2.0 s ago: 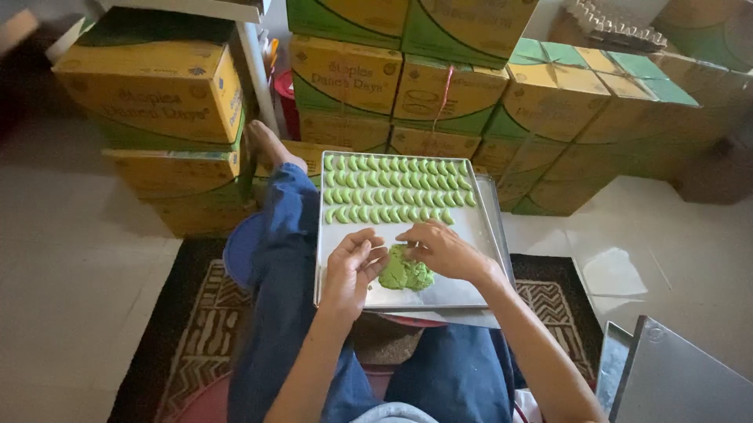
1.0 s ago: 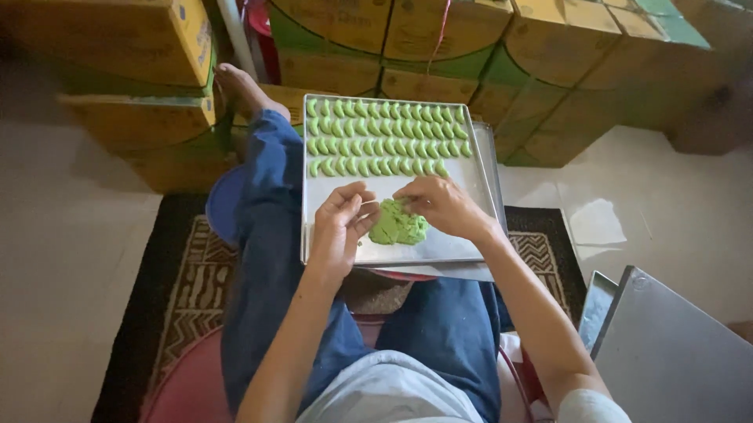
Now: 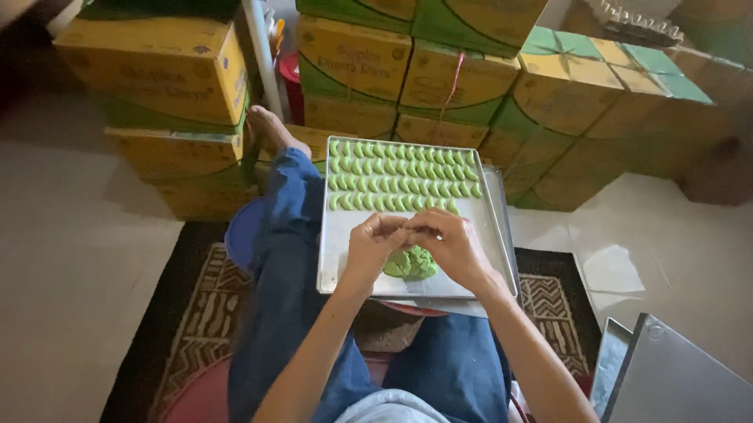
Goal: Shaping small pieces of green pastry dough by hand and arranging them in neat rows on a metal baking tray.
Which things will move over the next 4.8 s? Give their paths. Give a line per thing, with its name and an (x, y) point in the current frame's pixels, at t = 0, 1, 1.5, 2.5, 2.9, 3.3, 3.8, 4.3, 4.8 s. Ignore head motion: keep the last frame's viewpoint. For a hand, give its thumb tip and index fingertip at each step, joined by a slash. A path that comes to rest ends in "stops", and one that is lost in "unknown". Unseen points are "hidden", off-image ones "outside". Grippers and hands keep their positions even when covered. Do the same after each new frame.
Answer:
left hand: (408, 231)/(405, 220) (402, 236)/(409, 229) (405, 234)/(405, 228) (402, 225)/(407, 226) (400, 224)/(410, 227) (397, 219)/(416, 231) stops

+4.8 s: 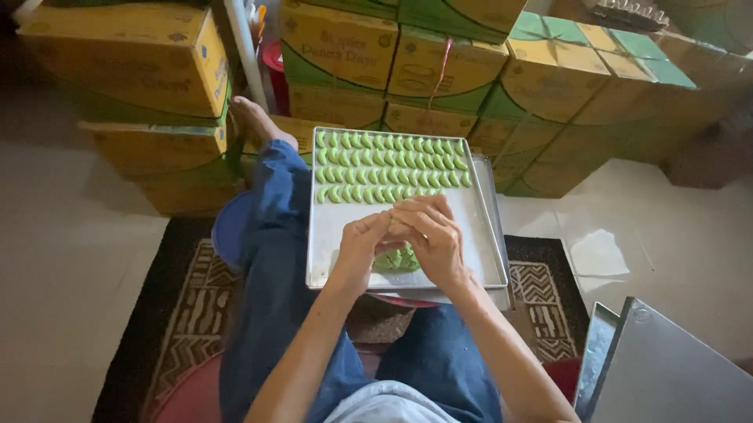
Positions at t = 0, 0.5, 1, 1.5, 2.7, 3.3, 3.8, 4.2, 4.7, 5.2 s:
small green dough piece: (393, 223) hidden hidden hidden (399, 217) (402, 216) (463, 199) (455, 200) stops
left hand: (389, 208)/(406, 223) (342, 188)/(382, 175) (341, 186)/(381, 178) (323, 189)/(371, 174) (390, 213)/(400, 213) (398, 214)/(406, 208) (363, 222)/(369, 211) stops
right hand: (393, 224)/(392, 214) (373, 253)/(363, 229) (372, 267)/(358, 218) (380, 283)/(356, 233) (403, 220)/(400, 211) (407, 219)/(407, 208) (468, 198)/(465, 191) (460, 198)/(459, 188) (453, 201)/(457, 197) (437, 204)/(433, 194)

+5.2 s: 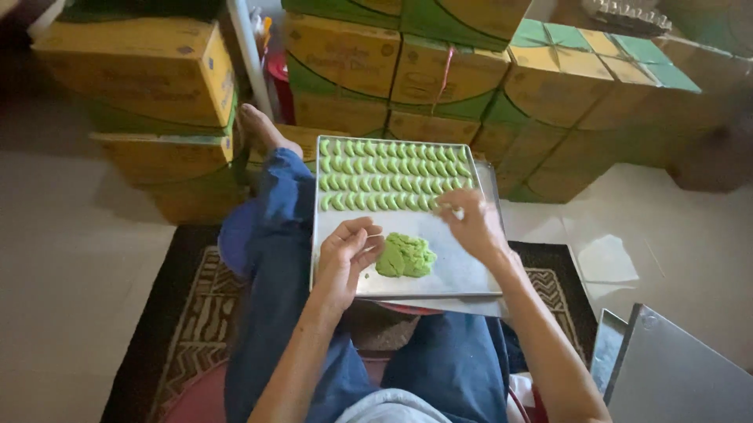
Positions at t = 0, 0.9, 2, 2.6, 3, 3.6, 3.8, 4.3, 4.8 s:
left hand: (365, 231)/(368, 220) (364, 231)/(369, 222) (365, 229)/(368, 219) (378, 227)/(383, 213) (380, 223)/(390, 210) (381, 220)/(394, 214) (387, 223)/(398, 214) (389, 223)/(398, 216) (386, 221)/(392, 214)
right hand: (439, 209)/(435, 199) (392, 247)/(387, 244) (391, 238)/(385, 234) (401, 221)/(397, 208) (391, 231)/(382, 220) (393, 228)/(385, 218) (395, 227)/(388, 219) (395, 228)/(392, 217) (386, 241)/(384, 210)

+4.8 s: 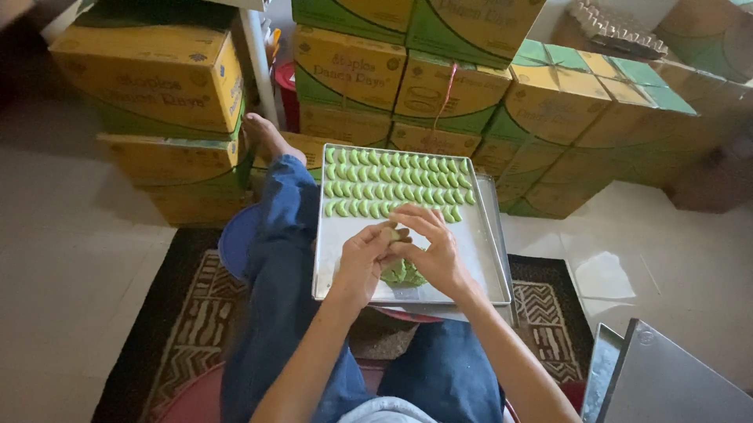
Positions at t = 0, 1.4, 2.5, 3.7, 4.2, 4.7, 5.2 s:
small green dough piece: (392, 235) (372, 231) (395, 236) (391, 234) (387, 235) (385, 235) (399, 239)
left hand: (389, 228)/(395, 222) (385, 231)/(381, 227) (390, 232)/(395, 242) (394, 233)/(395, 227) (388, 233)/(387, 226) (385, 232)/(386, 227) (394, 234)/(401, 240)
right hand: (389, 247)/(388, 217) (408, 246)/(402, 237) (394, 243)/(393, 230) (395, 236)/(393, 230) (414, 236)/(413, 231) (407, 246)/(404, 243) (404, 241)/(399, 233)

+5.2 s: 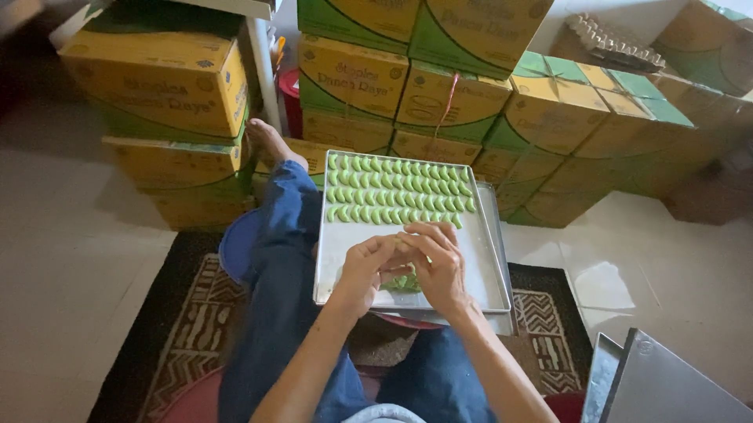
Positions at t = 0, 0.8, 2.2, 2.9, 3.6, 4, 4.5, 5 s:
small green dough piece: (400, 243) (395, 240) hidden hidden (373, 255) (398, 234) (404, 236) (472, 225)
left hand: (396, 238)/(402, 245) (388, 229)/(407, 242) (347, 213)/(390, 203) (343, 208)/(379, 212) (350, 210)/(395, 201) (388, 227)/(392, 232) (394, 230)/(403, 233) (374, 230)/(382, 223)
right hand: (405, 245)/(400, 237) (402, 242)/(397, 234) (375, 295)/(364, 242) (375, 297)/(363, 245) (374, 260)/(374, 246) (403, 237)/(401, 226) (407, 238)/(408, 229) (476, 227)/(474, 222)

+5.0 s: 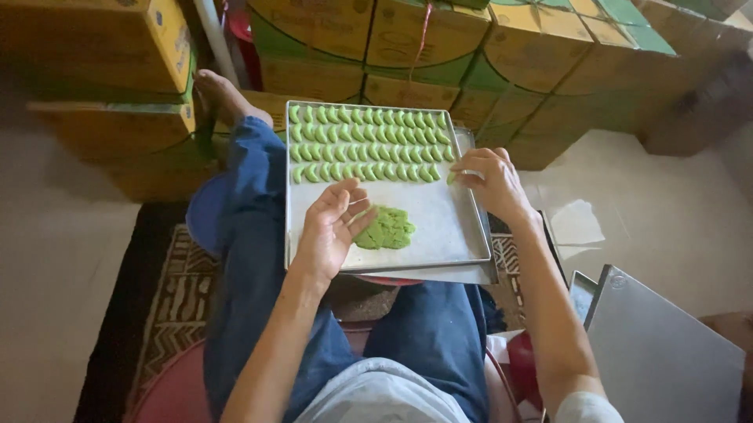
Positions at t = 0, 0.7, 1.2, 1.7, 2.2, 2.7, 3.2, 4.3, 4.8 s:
small green dough piece: hidden hidden hidden hidden hidden hidden (390, 200) (386, 193) (375, 199)
left hand: (346, 191)/(354, 181) (339, 197)/(346, 188) (339, 198)/(345, 189) (341, 200)/(346, 191) (341, 201)/(346, 191) (340, 200)/(345, 191) (339, 200)/(344, 190) (367, 202)/(373, 188) (371, 199)/(377, 188)
right hand: (456, 178)/(453, 173) (446, 177)/(452, 175) (446, 173)/(451, 168) (377, 221)/(376, 205) (384, 226)/(378, 215) (381, 219)/(381, 217) (389, 202)/(381, 194) (386, 201)/(385, 186) (380, 208)/(373, 195)

